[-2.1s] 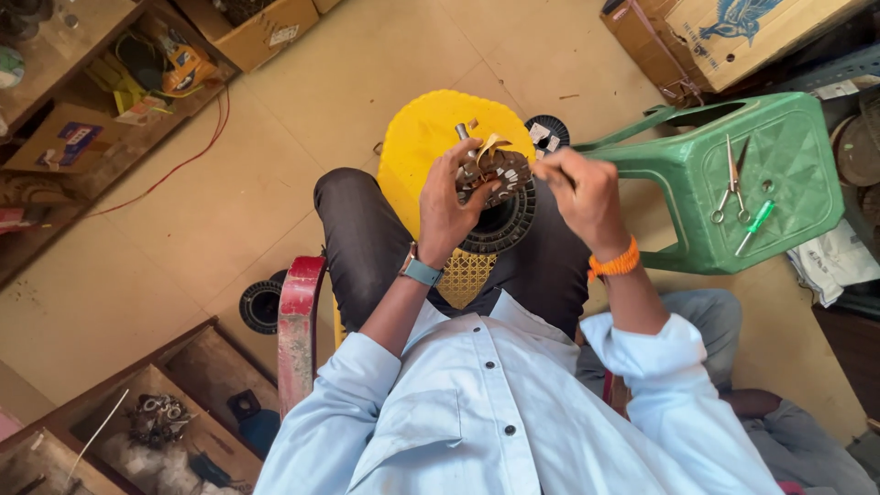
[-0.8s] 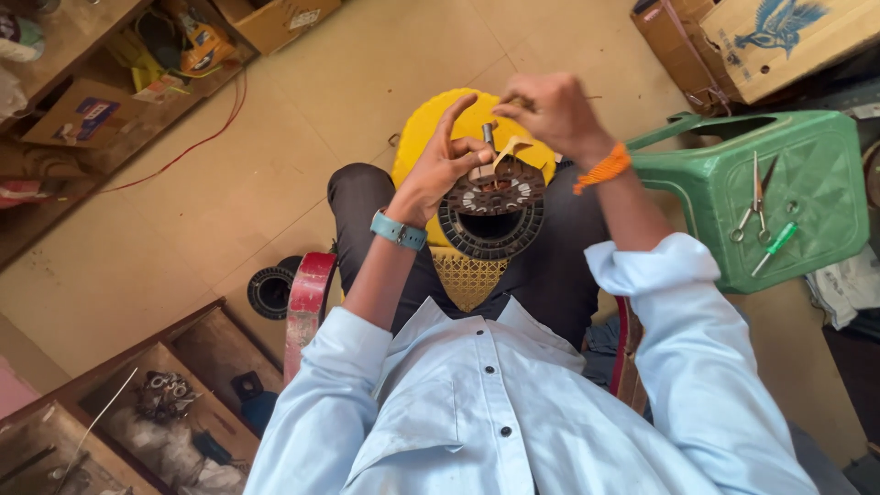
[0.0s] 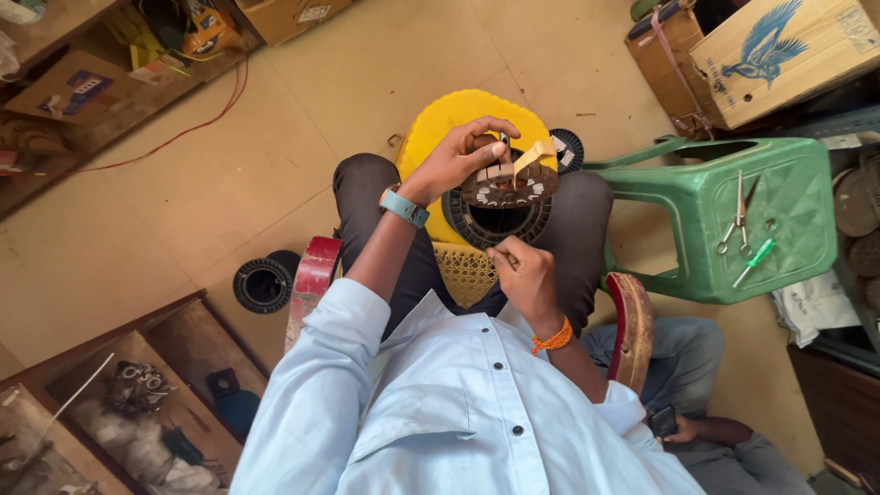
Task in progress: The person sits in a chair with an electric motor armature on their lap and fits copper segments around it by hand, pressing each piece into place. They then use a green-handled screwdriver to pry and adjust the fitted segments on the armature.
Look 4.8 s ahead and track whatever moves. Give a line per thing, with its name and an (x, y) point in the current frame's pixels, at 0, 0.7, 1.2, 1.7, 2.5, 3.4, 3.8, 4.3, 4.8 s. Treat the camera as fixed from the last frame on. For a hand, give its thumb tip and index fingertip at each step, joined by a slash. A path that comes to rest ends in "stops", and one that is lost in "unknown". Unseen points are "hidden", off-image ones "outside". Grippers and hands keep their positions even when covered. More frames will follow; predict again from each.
round slotted motor armature with shaft: (510, 184) (517, 180) (521, 184) (513, 188) (517, 185) (472, 177) (466, 172) (464, 168) (474, 168)
bent yellowish strip: (531, 155) (522, 144) (533, 150) (536, 153) (540, 151) (430, 110) (418, 112) (439, 122) (433, 77)
left hand: (507, 151)/(517, 133) (501, 184)/(495, 150) (512, 195)/(505, 163) (516, 150)/(502, 96) (514, 166)/(516, 135) (410, 113)/(428, 119) (393, 111)/(411, 116) (425, 91)/(439, 111) (421, 61)/(425, 64)
right hand: (491, 248)/(498, 254) (556, 165)/(562, 167) (521, 140)/(528, 134) (512, 111)/(528, 109) (516, 241)/(521, 248) (461, 231)/(468, 234) (459, 226)/(466, 229) (474, 221)/(480, 214) (461, 150)/(475, 117)

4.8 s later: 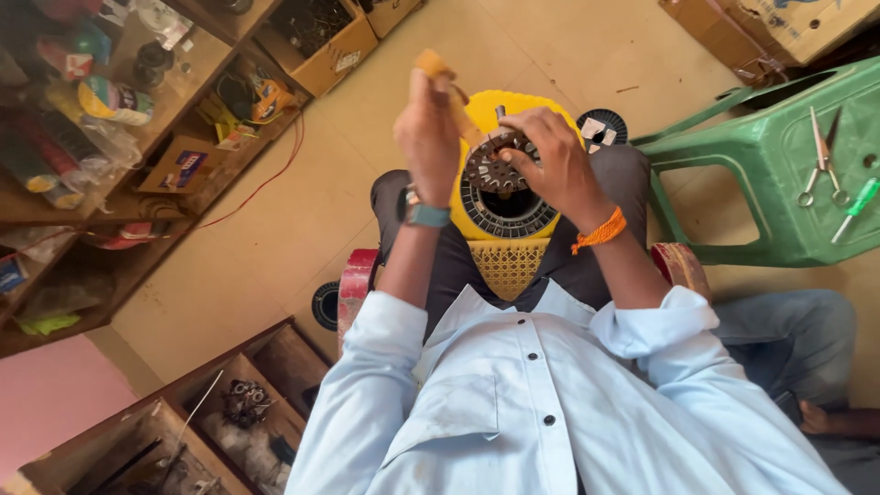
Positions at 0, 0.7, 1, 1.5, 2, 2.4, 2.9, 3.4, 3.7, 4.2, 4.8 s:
round slotted motor armature with shaft: (499, 162) (484, 166) (484, 166) (505, 162) (522, 160) (524, 164) (524, 172) (523, 168) (526, 169) (534, 166) (535, 166)
bent yellowish strip: (445, 85) (739, 186) (807, 173) (826, 166) (859, 155) stops
left hand: (445, 76)/(450, 77) (395, 193)/(391, 167) (350, 192)/(361, 183) (475, 181)/(468, 154) (526, 167)/(512, 140) (531, 172)/(521, 142) (535, 182)/(523, 157) (534, 170)/(522, 132) (538, 177)/(530, 138) (550, 174)/(538, 134) (556, 175)/(542, 135)
right hand: (499, 151)/(508, 116) (724, 194)/(690, 207) (801, 171)/(779, 173) (491, 209)/(498, 184) (572, 214)/(571, 212) (610, 148)/(612, 147) (578, 121)/(583, 120) (573, 140)/(581, 137) (575, 145)/(584, 145) (565, 113)/(582, 117) (569, 105)/(585, 111)

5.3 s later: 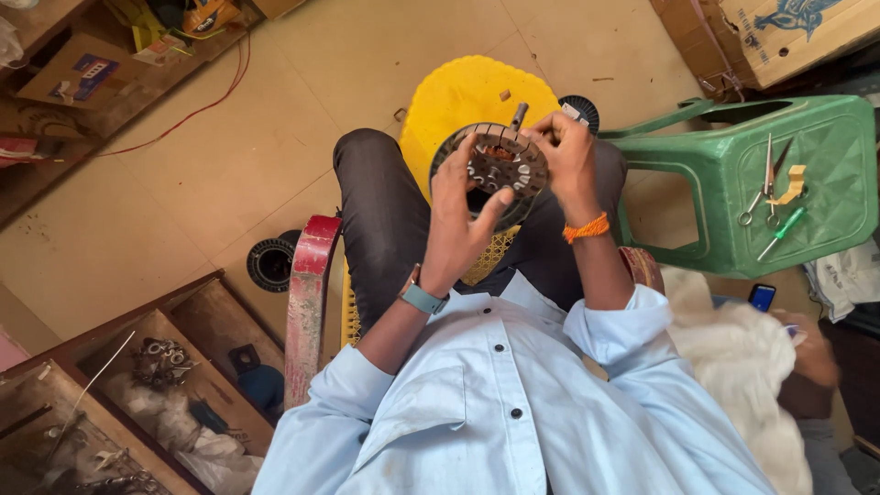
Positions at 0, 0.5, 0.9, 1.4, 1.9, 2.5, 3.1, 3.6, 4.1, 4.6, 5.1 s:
round slotted motor armature with shaft: (505, 162) (487, 130) (480, 136) (480, 124) (461, 94) (179, 263) (441, 154) (491, 199) (518, 212) (519, 205) (518, 204)
green-handled screwdriver: (782, 231) (782, 231) (782, 231) (782, 231) (782, 231) (782, 231) (778, 220) (774, 210) (609, 192) (588, 169) (564, 189)
large black plastic spool: (488, 193) (455, 124) (476, 124) stops
left hand: (507, 192)/(469, 136) (491, 156)/(480, 98) (459, 150)/(497, 97) (453, 139)/(487, 106) (443, 118)/(461, 77) (182, 280)/(171, 222) (414, 181)/(435, 131) (489, 228)/(476, 182) (537, 246)/(517, 215) (534, 230)/(512, 209) (531, 228)/(510, 207)
right hand: (527, 132)/(533, 136) (481, 207)/(483, 208) (525, 228)/(529, 215) (554, 233)/(555, 222) (568, 235)/(571, 228) (520, 179)/(518, 183) unknown

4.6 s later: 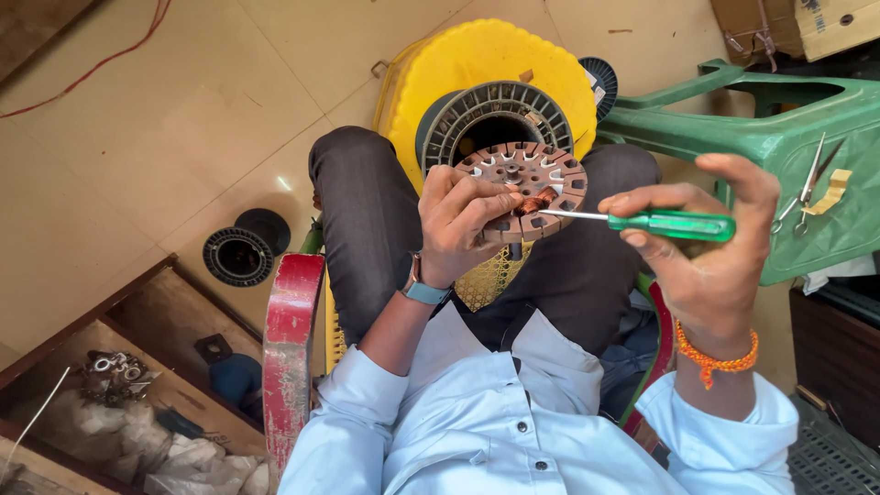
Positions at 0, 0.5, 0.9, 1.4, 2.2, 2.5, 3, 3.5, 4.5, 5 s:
round slotted motor armature with shaft: (520, 191) (519, 188) (529, 181) (546, 171) (527, 174) (530, 171) (547, 158) (516, 113) (524, 102) (527, 97)
green-handled screwdriver: (646, 221) (617, 251) (598, 249) (602, 238) (620, 220) (605, 241) (602, 222) (661, 143) (623, 131) (659, 75)
left hand: (534, 219)/(513, 197) (531, 214)/(510, 193) (533, 209)/(537, 184) (553, 203)/(559, 173) (519, 198)/(534, 173) (529, 201)/(536, 172) (541, 186)/(558, 158) (515, 131)/(524, 88) (522, 122)/(530, 88) (522, 119)/(530, 82)
right hand: (625, 227)/(700, 168) (600, 249)/(655, 233) (588, 239)/(616, 232) (588, 223)/(638, 181) (584, 208)/(610, 181) (574, 218)/(594, 204) (582, 202)/(598, 187) (629, 134)/(654, 113) (590, 114)/(620, 89) (627, 71)/(642, 40)

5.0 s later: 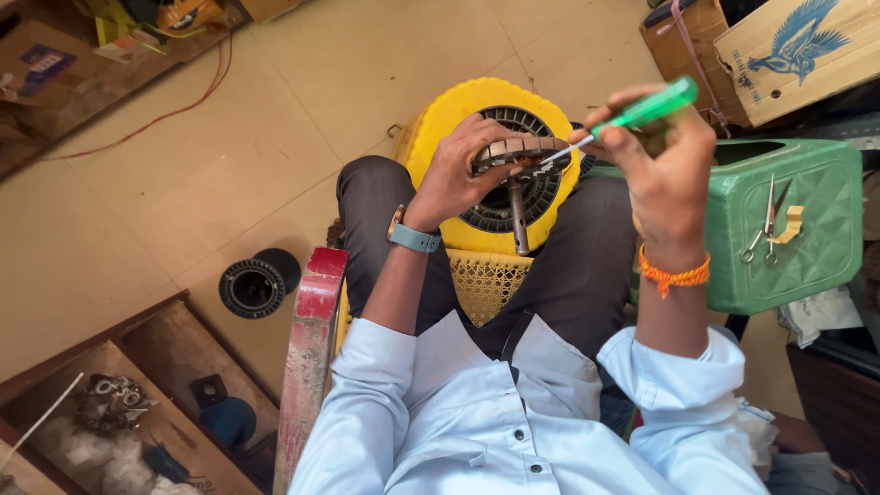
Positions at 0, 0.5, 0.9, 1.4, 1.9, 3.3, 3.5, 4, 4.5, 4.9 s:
round slotted motor armature with shaft: (520, 154) (505, 175) (460, 169) (426, 189) (440, 126) (520, 162) (518, 159) (512, 164) (529, 158) (533, 162)
green-handled screwdriver: (627, 117) (604, 218) (569, 201) (502, 211) (535, 193) (618, 160) (618, 150) (568, 161) (612, 145) (623, 205)
left hand: (516, 172)/(523, 141) (502, 188)/(514, 158) (458, 195)/(454, 138) (396, 224)/(431, 179) (440, 151)/(439, 103) (526, 179)/(528, 142) (520, 179)/(518, 146) (517, 181)/(522, 143) (530, 174)/(540, 136) (522, 178)/(542, 142)
right hand: (603, 125)/(613, 104) (577, 220)/(598, 204) (550, 203)/(564, 189) (488, 213)/(500, 201) (517, 194)/(526, 183) (594, 172)/(617, 155) (584, 157)/(608, 140) (534, 167)/(553, 147) (582, 154)/(587, 132) (576, 200)/(589, 182)

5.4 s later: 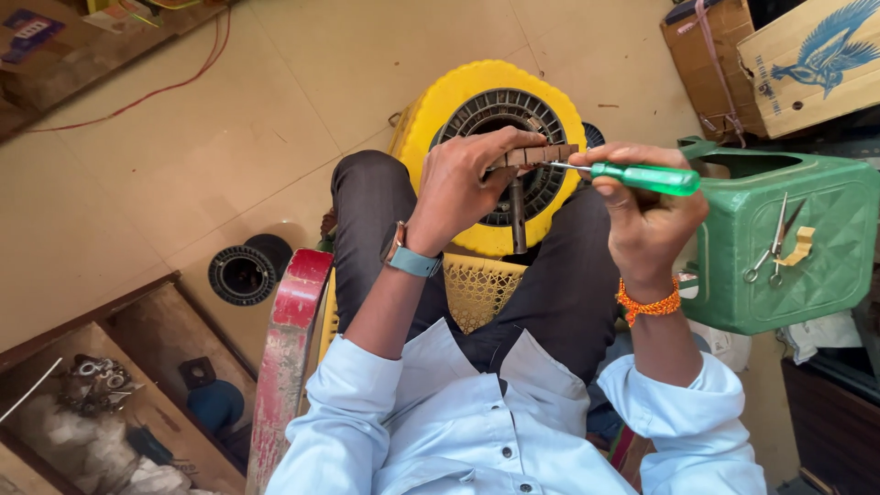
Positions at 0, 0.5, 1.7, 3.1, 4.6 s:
round slotted motor armature with shaft: (529, 158) (522, 153) (543, 157) (437, 147) (418, 125)
green-handled screwdriver: (630, 175) (589, 166) (628, 191) hidden (784, 247)
left hand: (513, 172)/(541, 137) (514, 164)/(536, 131) (521, 165)/(560, 134) (405, 166)/(423, 142) (382, 133)/(406, 104)
right hand: (598, 178)/(618, 158) (556, 164)/(571, 147) (599, 190)/(616, 165) unknown

